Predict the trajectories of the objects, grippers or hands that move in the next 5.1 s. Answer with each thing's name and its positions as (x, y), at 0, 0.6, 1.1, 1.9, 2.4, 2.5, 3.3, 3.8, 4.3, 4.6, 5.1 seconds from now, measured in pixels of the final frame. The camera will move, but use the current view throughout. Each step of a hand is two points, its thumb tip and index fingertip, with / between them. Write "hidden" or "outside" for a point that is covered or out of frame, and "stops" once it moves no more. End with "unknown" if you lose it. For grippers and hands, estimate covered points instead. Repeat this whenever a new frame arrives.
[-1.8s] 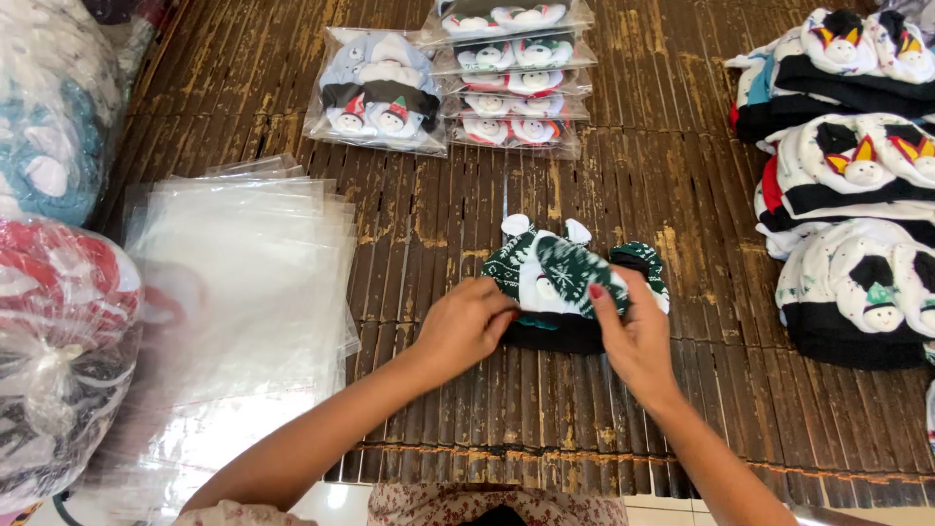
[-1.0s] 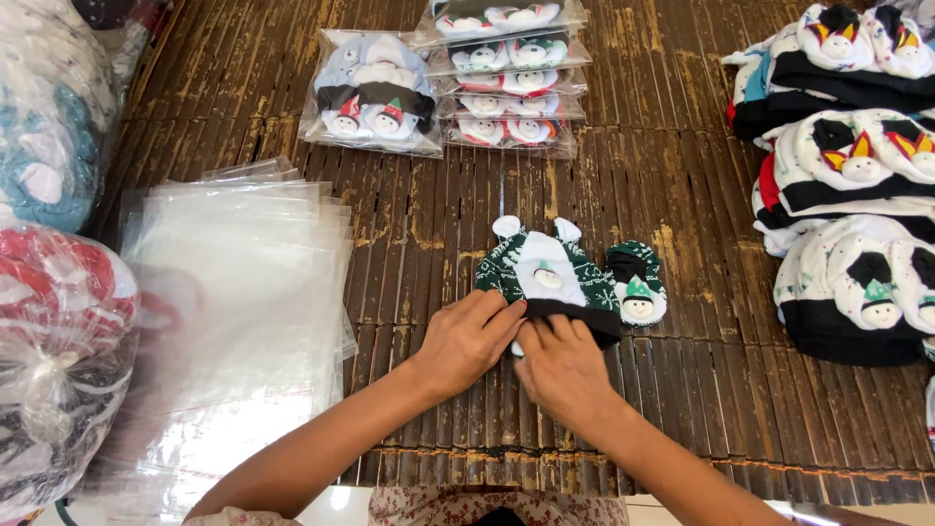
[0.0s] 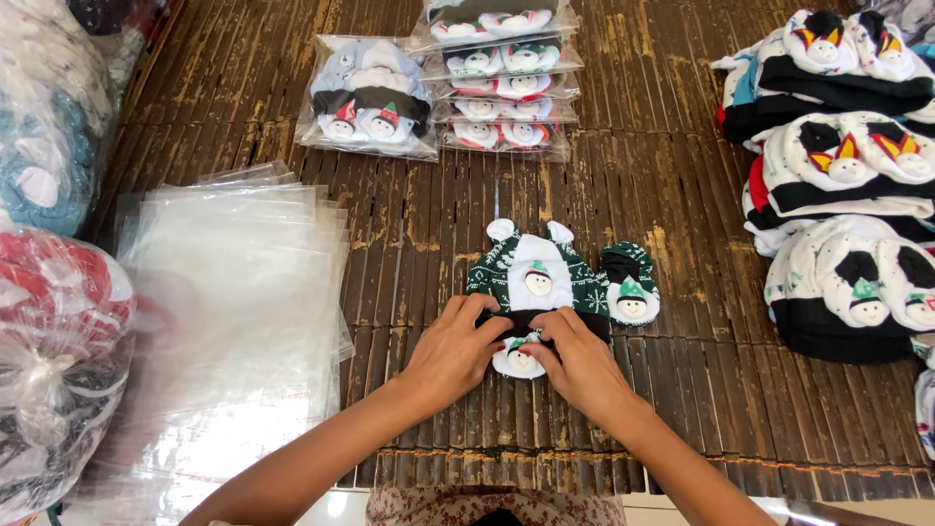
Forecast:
green and white snowman bootie: (630, 283) (630, 283) (628, 278) (647, 276) (548, 363) (545, 359) (570, 353) stops
left hand: (494, 339)/(506, 325) (493, 333)/(500, 337) (522, 344)/(523, 328) (562, 341)/(561, 316) (553, 311)/(557, 307) (555, 307)/(561, 302) (549, 336)/(555, 323) (538, 342)/(559, 318) (536, 342)/(555, 322) (535, 342)/(553, 328) (515, 319)/(532, 322)
right hand: (529, 346)/(532, 329) (577, 334)/(566, 324) (639, 309)/(618, 296) (672, 286)/(669, 270) (564, 402)/(552, 380) (563, 387)/(554, 364) (595, 356)/(601, 347) (571, 359)/(592, 343) (573, 354)/(585, 348) (576, 353)/(582, 347) (584, 336)/(592, 334)

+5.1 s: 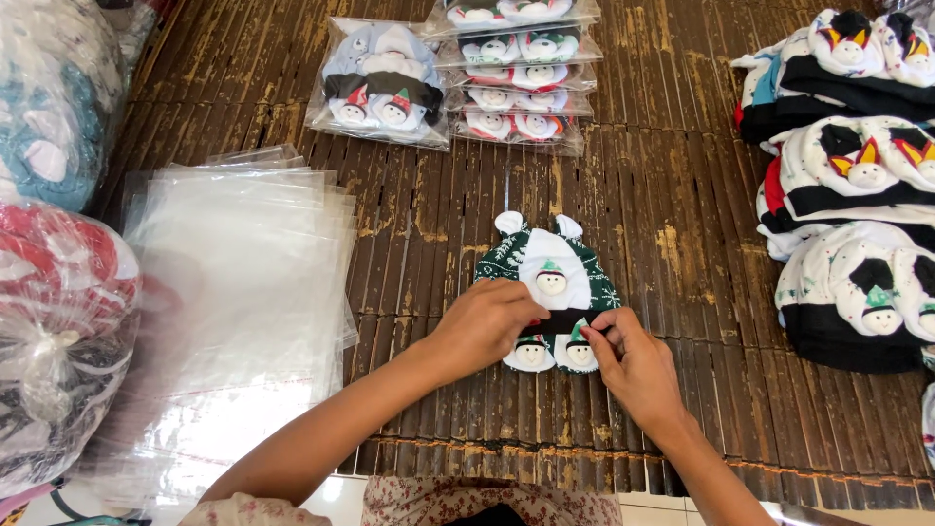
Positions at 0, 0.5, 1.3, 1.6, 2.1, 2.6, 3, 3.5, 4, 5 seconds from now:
green and white baby hat: (548, 281) (548, 276) (547, 279) (547, 279) (566, 279) (563, 277) (563, 272) (564, 271) (563, 272) (548, 276)
green and white snowman bootie: (530, 352) (531, 352) (526, 350) (527, 350) (546, 346) (543, 344) (546, 341) (543, 338) (541, 339) (530, 352)
green and white snowman bootie: (577, 351) (562, 348) (578, 348) (579, 348) (597, 347) (594, 343) (598, 339) (595, 340) (583, 353) (581, 353)
left hand: (521, 314)/(539, 317) (507, 335)/(530, 323) (497, 293)/(504, 271) (509, 294)/(501, 243) (520, 295)/(524, 239) (543, 234)/(529, 232) (542, 228)/(528, 230) (534, 233)/(541, 199) (526, 233)/(539, 191) (530, 347)/(540, 320)
right hand: (589, 334)/(597, 333) (556, 325)/(552, 314) (618, 282)/(615, 283) (582, 288)/(592, 284) (601, 296)/(623, 266) (589, 241)/(599, 244) (592, 226)/(615, 232) (595, 236)/(610, 235) (550, 296)/(541, 264) (579, 309)/(567, 310)

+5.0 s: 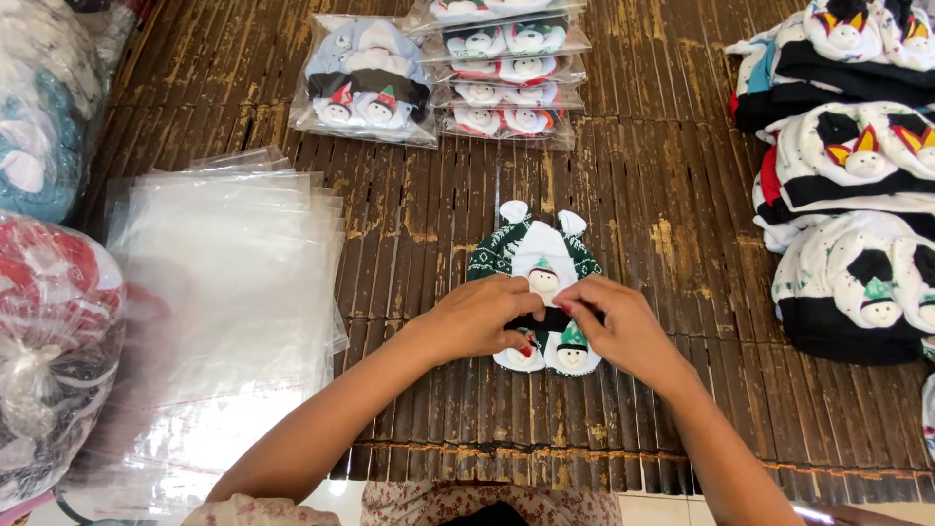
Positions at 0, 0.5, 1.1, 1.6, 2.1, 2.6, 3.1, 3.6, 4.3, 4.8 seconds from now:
clear plastic bag: hidden hidden (222, 328) (220, 324) (219, 317) (221, 284) (470, 234) (531, 214) (524, 202) (526, 203)
left hand: (521, 346)/(530, 319) (513, 319)/(514, 316) (266, 321)/(266, 304) (258, 300)/(253, 275) (238, 288)/(244, 279) (251, 261)/(238, 238) (507, 240)/(511, 220) (530, 297)/(538, 262) (505, 255)/(502, 256) (521, 291)/(508, 282)
right hand: (569, 307)/(557, 309) (572, 328)/(570, 327) (574, 315)/(565, 311) (574, 310)/(564, 308) (575, 307)/(565, 303) (576, 310)/(563, 301) (520, 296)/(512, 294) (582, 246)/(581, 267) (581, 278)/(608, 268) (564, 288)/(579, 266)

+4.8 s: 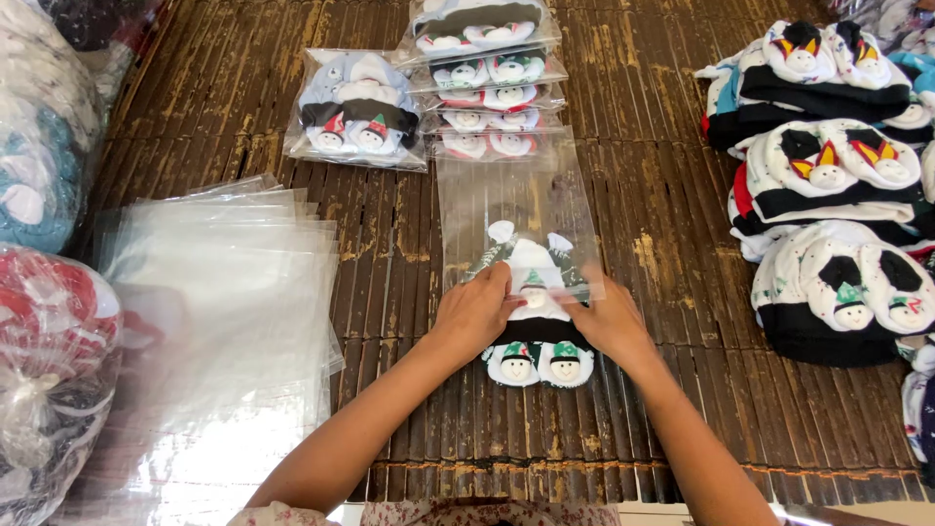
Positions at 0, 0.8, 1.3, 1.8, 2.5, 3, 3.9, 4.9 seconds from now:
green and white baby hat: (533, 292) (531, 298) (541, 361) (535, 352) (537, 341) (545, 329) (551, 327) (542, 300)
green and white snowman bootie: (513, 364) (510, 366) (560, 443) (538, 419) (536, 414) (539, 412) (540, 412) (547, 382)
green and white snowman bootie: (565, 364) (559, 373) (617, 422) (585, 410) (579, 417) (585, 414) (589, 405) (590, 368)
clear plastic bag: (517, 216) (531, 217) (519, 223) (532, 237) (514, 218) (522, 232) (523, 234) (511, 249)
left hand: (514, 302)/(502, 293) (515, 296)/(507, 291) (498, 257)/(499, 269) (531, 313)/(518, 317) (520, 279)/(537, 268) (541, 304)/(549, 283) (479, 375)/(510, 319) (568, 330)/(571, 280)
right hand: (556, 298)/(571, 276) (525, 312)/(557, 280) (564, 364)/(554, 302) (551, 346)/(557, 297) (521, 340)/(518, 298) (530, 338)/(531, 297) (581, 358)/(605, 342) (576, 334)/(595, 327)

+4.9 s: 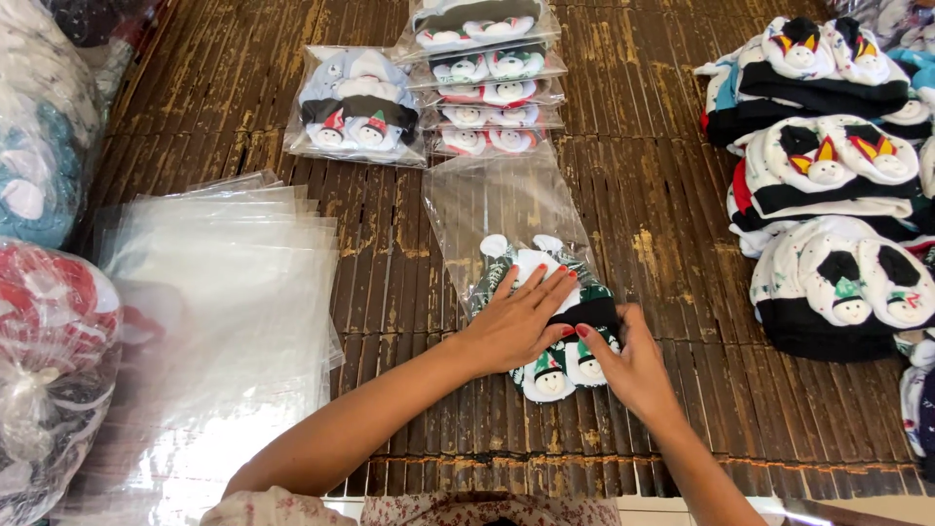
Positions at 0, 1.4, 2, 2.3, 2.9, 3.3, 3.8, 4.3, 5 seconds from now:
green and white baby hat: (542, 295) (529, 288) (533, 290) (535, 292) (518, 260) (514, 246) (514, 242) (520, 251) (520, 250)
green and white snowman bootie: (546, 377) hidden hidden hidden hidden (515, 306) (510, 306) (514, 319) (521, 316)
green and white snowman bootie: (590, 362) (580, 356) (586, 358) (590, 359) hidden hidden hidden hidden (561, 298)
clear plastic bag: (511, 245) (519, 265) (524, 274) (528, 276) (518, 271) (517, 268) (523, 278) (521, 270) (524, 279)
left hand: (568, 326)/(571, 276) (575, 344)/(587, 302) (585, 349)/(603, 315) (579, 354)/(597, 318) (574, 343)/(597, 325) (569, 346)/(588, 334) (488, 231)/(495, 212) (493, 242)/(497, 230) (496, 254)/(507, 223)
right hand: (576, 330)/(595, 323) (584, 318)/(573, 297) (583, 342)/(574, 307) (592, 381)/(623, 318) (529, 349)/(527, 301) (520, 327)/(514, 273) (490, 334)/(512, 261) (508, 345)/(521, 289) (557, 342)/(561, 328)

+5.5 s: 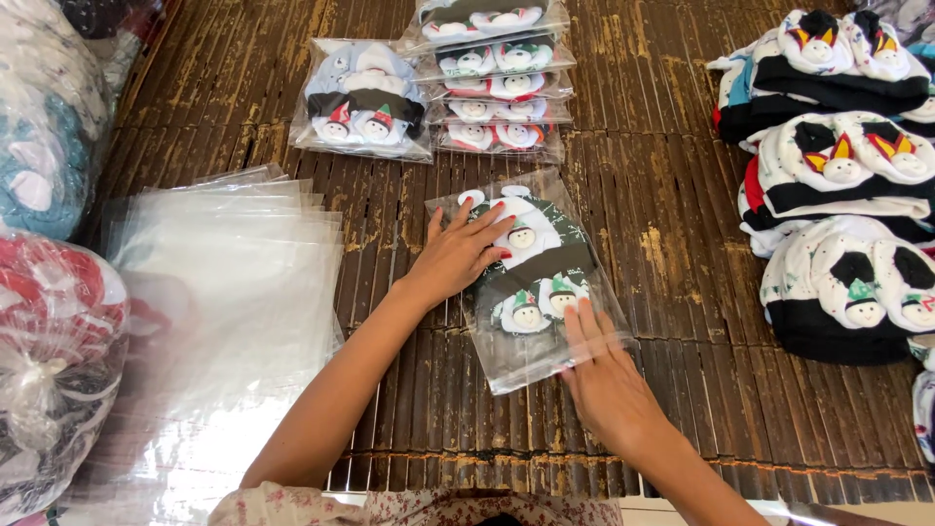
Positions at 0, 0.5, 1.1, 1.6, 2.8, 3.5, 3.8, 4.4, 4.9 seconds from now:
green and white baby hat: (523, 248) (520, 246) (519, 238) (522, 221) (520, 220) (266, 46) outside (359, 50) (360, 50)
green and white snowman bootie: (523, 313) (524, 311) (500, 297) (503, 263) (486, 271) (274, 133) (287, 53) (328, 97) (330, 90)
green and white snowman bootie: (562, 297) (563, 296) (543, 293) (552, 259) (531, 275) (337, 129) (337, 41) (367, 95) (371, 88)
clear plastic bag: (527, 278) (528, 274) (517, 263) (524, 235) (522, 233) (273, 70) (313, 14) (358, 67) (354, 64)
bagged white and black hat set: (484, 16) (484, 16) (484, 16) (484, 16) (484, 16) (484, 16) (484, 16) (484, 16) outside
left hand: (503, 253)/(510, 219) (482, 333)/(476, 344) (454, 317)/(450, 311) (450, 287)/(447, 287) (476, 247)/(439, 223) (237, 122)/(190, 81) (258, 42)/(226, 20) (303, 94)/(292, 53) (478, 55)/(477, 24)
right hand: (565, 369)/(574, 308) (628, 280)/(624, 297) (603, 298)/(598, 311) (616, 281)/(604, 280) (569, 291)/(582, 252) (557, 315)/(551, 293) (559, 313)/(550, 296) (558, 307)/(550, 300) (557, 305)/(551, 299)

